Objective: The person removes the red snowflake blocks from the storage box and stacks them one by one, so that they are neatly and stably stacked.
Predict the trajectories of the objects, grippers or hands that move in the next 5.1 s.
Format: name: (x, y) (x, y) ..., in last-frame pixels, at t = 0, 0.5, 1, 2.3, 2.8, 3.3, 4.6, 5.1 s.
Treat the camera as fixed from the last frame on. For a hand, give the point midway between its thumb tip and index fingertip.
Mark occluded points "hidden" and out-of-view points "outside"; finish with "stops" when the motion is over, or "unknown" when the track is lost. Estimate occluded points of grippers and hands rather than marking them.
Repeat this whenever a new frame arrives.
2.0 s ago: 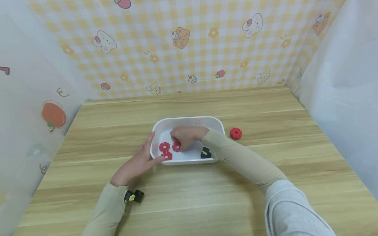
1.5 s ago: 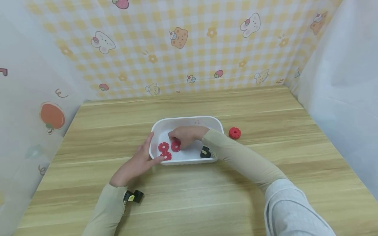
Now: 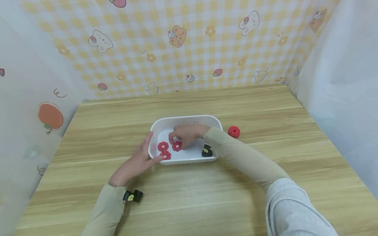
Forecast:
red snowflake block: (177, 146) (176, 147) (174, 144) (186, 131) (199, 124) (211, 122) (234, 130) (234, 131)
right hand: (174, 148) (172, 149) (173, 146) (184, 133) (197, 126) (210, 125) (232, 131) (234, 132)

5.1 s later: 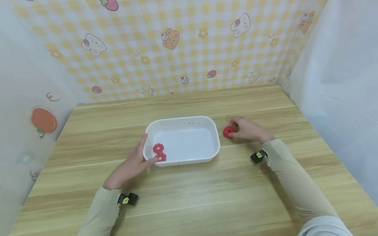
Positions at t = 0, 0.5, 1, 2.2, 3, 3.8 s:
right hand: (229, 133) (227, 130) (222, 129) (197, 127) (171, 136) (155, 146)

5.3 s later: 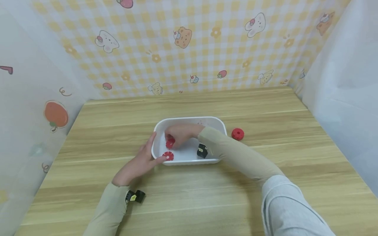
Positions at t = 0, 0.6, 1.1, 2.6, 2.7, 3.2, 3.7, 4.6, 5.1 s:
red snowflake block: (170, 143) (174, 139) (179, 134) (211, 127) (213, 126) (228, 123) (237, 128) (238, 133) (238, 132)
right hand: (167, 146) (170, 142) (176, 137) (207, 129) (209, 128) (224, 126) (235, 129) (236, 133) (234, 128)

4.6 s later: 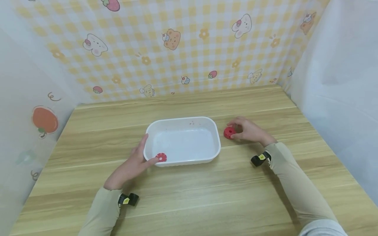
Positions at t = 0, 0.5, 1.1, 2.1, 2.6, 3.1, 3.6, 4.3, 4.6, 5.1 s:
red snowflake block: (161, 157) (161, 157) (161, 157) (161, 157) (161, 157) (161, 157) (161, 157) (161, 155) (162, 152) (166, 145)
right hand: (228, 132) (225, 127) (213, 123) (180, 129) (166, 142) (159, 152) (158, 159) (159, 157) (160, 152) (164, 146)

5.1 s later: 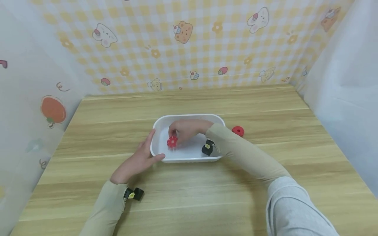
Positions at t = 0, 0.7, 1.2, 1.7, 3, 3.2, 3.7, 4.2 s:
red snowflake block: (172, 142) (180, 132) (192, 128) (205, 125) (238, 128) stops
right hand: (171, 142) (179, 133) (190, 129) (204, 127) (237, 129) stops

